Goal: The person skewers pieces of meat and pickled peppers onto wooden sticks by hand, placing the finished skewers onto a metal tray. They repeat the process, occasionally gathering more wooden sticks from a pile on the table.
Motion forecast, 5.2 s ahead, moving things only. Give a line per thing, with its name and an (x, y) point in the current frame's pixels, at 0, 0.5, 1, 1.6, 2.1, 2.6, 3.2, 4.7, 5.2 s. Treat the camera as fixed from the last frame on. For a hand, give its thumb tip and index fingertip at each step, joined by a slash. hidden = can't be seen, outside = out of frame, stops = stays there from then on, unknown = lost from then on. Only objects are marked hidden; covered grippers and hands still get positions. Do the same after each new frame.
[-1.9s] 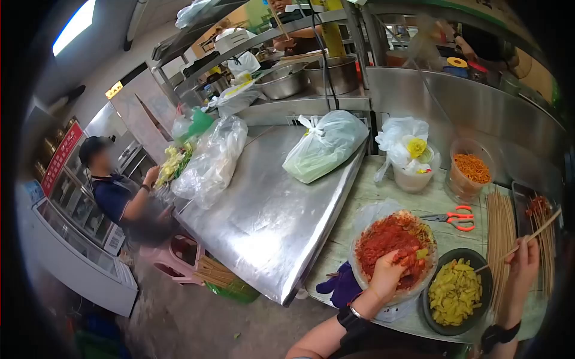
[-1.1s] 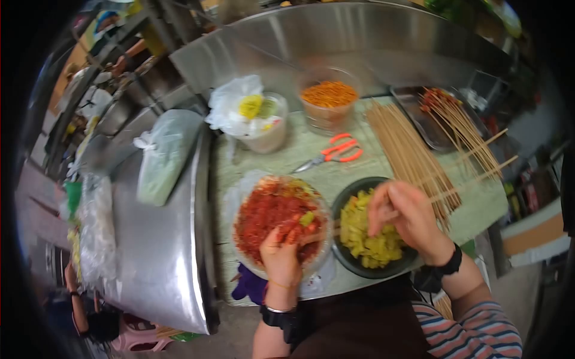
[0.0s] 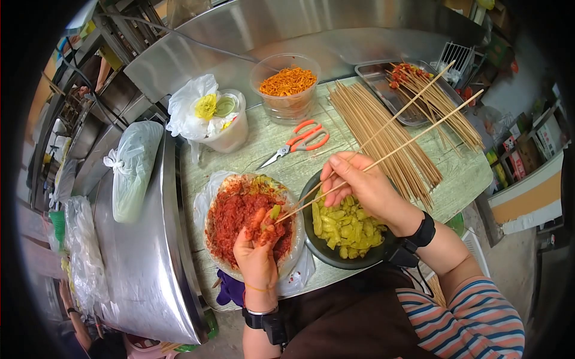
pair of wooden skewers: (373, 156) (376, 153) (387, 219) (361, 293) (340, 256) (447, 107) (430, 107) hidden hidden
pair of wooden skewers: hidden hidden hidden hidden hidden hidden hidden (422, 86) (408, 170)
pickled pepper piece: (275, 212) (275, 216) (249, 210) (246, 212) (238, 214) (391, 62) hidden hidden hidden
red marinated meat piece: (267, 224) (264, 228) (249, 225) (245, 224) (235, 228) (396, 60) (403, 79) hidden hidden
left hand: (269, 231)/(259, 211) (265, 230)/(265, 216) (244, 231)/(240, 213) (246, 231)/(239, 215) (239, 228)/(235, 210) (252, 229)/(227, 210) (257, 227)/(239, 210) (246, 231)/(236, 214) (208, 245)/(199, 228)
right hand: (336, 157)/(327, 178) (330, 158)/(321, 179) (335, 212)/(322, 221) (298, 268)/(290, 259) (291, 250)/(281, 239) (463, 117)/(453, 107) (440, 93)/(434, 94) (423, 103)/(422, 108) (382, 197)/(375, 198)

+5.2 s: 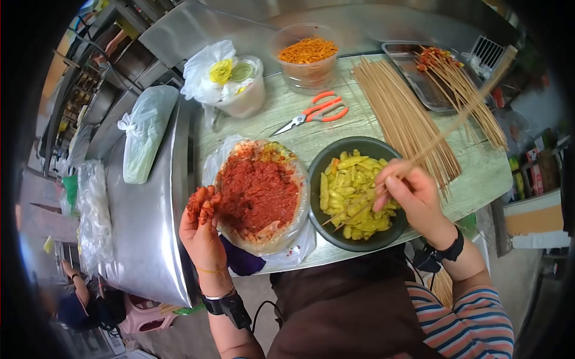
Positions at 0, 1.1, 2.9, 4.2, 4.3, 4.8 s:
pair of wooden skewers: (424, 153) (437, 190) hidden (461, 181) (470, 180) (475, 172)
red marinated meat piece: hidden hidden hidden (235, 200) (246, 200) (257, 201)
left hand: (207, 208)/(201, 191) (235, 200)/(232, 195) (227, 199)/(225, 194) (247, 193)/(244, 185) (257, 190)/(253, 184) (267, 192)/(268, 187)
right hand: (393, 178)/(385, 178) (415, 184)/(401, 192) unknown

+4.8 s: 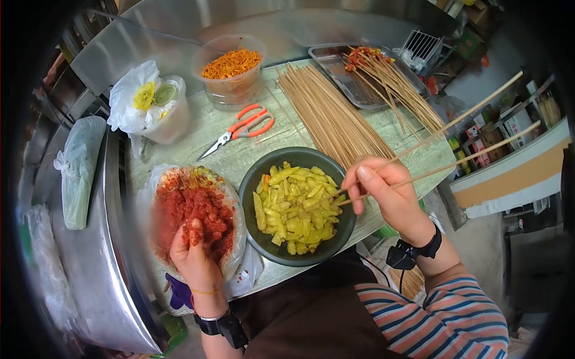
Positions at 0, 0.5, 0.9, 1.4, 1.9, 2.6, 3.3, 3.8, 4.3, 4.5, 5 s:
pair of wooden skewers: (418, 166) (391, 177) (342, 163) (328, 198) (312, 157) (324, 147) (311, 186) (325, 272) (325, 278) (328, 271) (339, 153)
pickled pepper piece: hidden (284, 221) (238, 220) (201, 217) (220, 216) (219, 213) (197, 213) (191, 214) (191, 214) (191, 217) (240, 150)
red marinated meat piece: (191, 234) (196, 234) (197, 236) (201, 230) (212, 227) (212, 227) (196, 226) (191, 228) (191, 228) (190, 230) (249, 143)
left hand: (199, 224)/(199, 217) (203, 226)/(203, 218) (198, 232)/(202, 219) (209, 224)/(200, 209) (214, 226)/(210, 214) (214, 229)/(210, 212) (197, 228)/(192, 212) (198, 231)/(187, 214) (199, 231)/(189, 216) (203, 231)/(193, 216) (179, 240)/(162, 213)
right hand: (365, 168)/(348, 184) (341, 180)/(333, 202) (345, 143)/(323, 166) (303, 184)/(281, 200) (308, 136)/(286, 156) (292, 143)/(279, 168) (301, 170)/(279, 187) (262, 261)/(253, 255) (248, 262)/(239, 255) (240, 250)/(231, 244) (364, 150)/(345, 149)

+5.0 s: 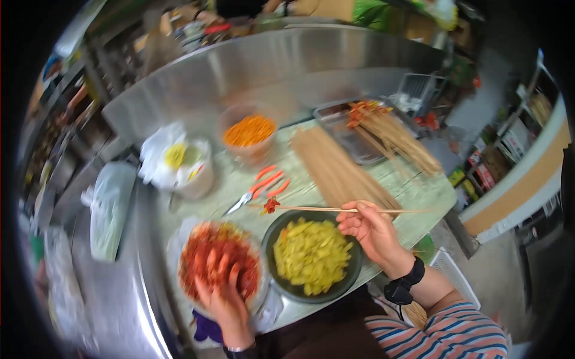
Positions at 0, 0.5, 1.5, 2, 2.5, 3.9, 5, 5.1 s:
pair of wooden skewers: (341, 210) (390, 136) hidden hidden hidden hidden hidden hidden
pair of wooden skewers: hidden hidden hidden (381, 152) (347, 204) (371, 235) stops
red marinated meat piece: (271, 206) (361, 114) hidden hidden hidden hidden hidden hidden
red marinated meat piece: hidden hidden hidden hidden hidden (191, 279) (203, 267) (201, 267)
left hand: (214, 279)/(198, 258) (231, 268)/(217, 249) (226, 277)/(216, 261) (230, 277)/(223, 261) (228, 275)/(222, 259) (186, 280)/(178, 265) (210, 269)/(209, 263) (207, 265)/(206, 260)
right hand: (361, 205)/(346, 206) (399, 116)/(393, 115) (347, 177)/(352, 180) (377, 144)/(379, 152) (334, 225)/(332, 226) (357, 227)/(346, 236) stops

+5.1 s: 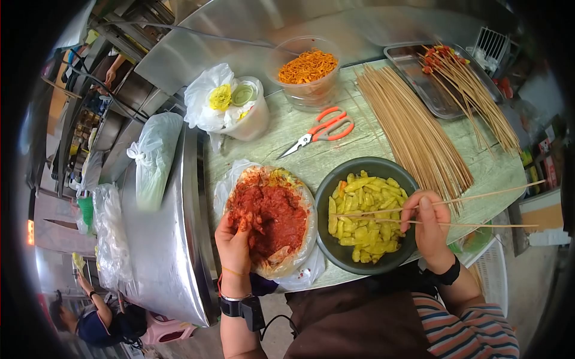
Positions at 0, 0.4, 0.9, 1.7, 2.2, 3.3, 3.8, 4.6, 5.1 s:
pair of wooden skewers: (436, 214) (452, 212) (463, 228) (416, 279) (411, 258) (402, 165) (396, 151) (398, 196) (373, 226)
pickled pepper piece: hidden hidden hidden (285, 232) (284, 229) (296, 219) (290, 221) (269, 220) (265, 218)
red marinated meat piece: (243, 219) (253, 233) (270, 232) (281, 237) (280, 232) (287, 229) (280, 230) (265, 230) (263, 228)
left hand: (249, 218)/(249, 212) (253, 227)/(253, 218) (277, 227)/(277, 220) (296, 236)/(289, 217) (288, 232)/(284, 220) (294, 232)/(289, 216) (283, 233)/(281, 220) (265, 232)/(260, 217) (265, 233)/(257, 217)
right hand: (425, 199)/(410, 207) (435, 197)/(418, 202) (418, 220)/(403, 229) (365, 265)/(353, 258) (397, 248)/(377, 247) (383, 153)/(369, 175) (368, 146)/(357, 170) (387, 177)/(368, 196) (374, 211)/(354, 222)

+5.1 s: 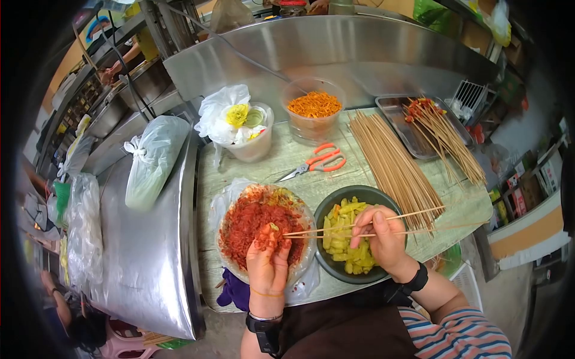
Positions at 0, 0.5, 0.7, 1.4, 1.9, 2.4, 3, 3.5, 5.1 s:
pair of wooden skewers: (377, 227) (377, 282) (378, 292) (377, 289) (342, 257) (451, 143) (442, 148) (442, 148) hidden
red marinated meat piece: (270, 237) (267, 233) (270, 234) (267, 233) (263, 236) (406, 93) (417, 112) (417, 112) hidden
left hand: (271, 241)/(265, 226) (270, 239)/(263, 225) (271, 237)/(266, 226) (267, 235)/(263, 224) (261, 237)/(257, 226) (269, 234)/(252, 221) (272, 236)/(258, 221) (255, 242)/(251, 228) (247, 248)/(244, 240)
right hand: (380, 214)/(361, 225) (341, 271)/(338, 265) (337, 277)/(333, 270) (332, 270)/(325, 262) (326, 253)/(323, 245) (469, 158)/(461, 151) (426, 147)/(420, 151) (409, 170)/(412, 175) (393, 236)/(390, 238)

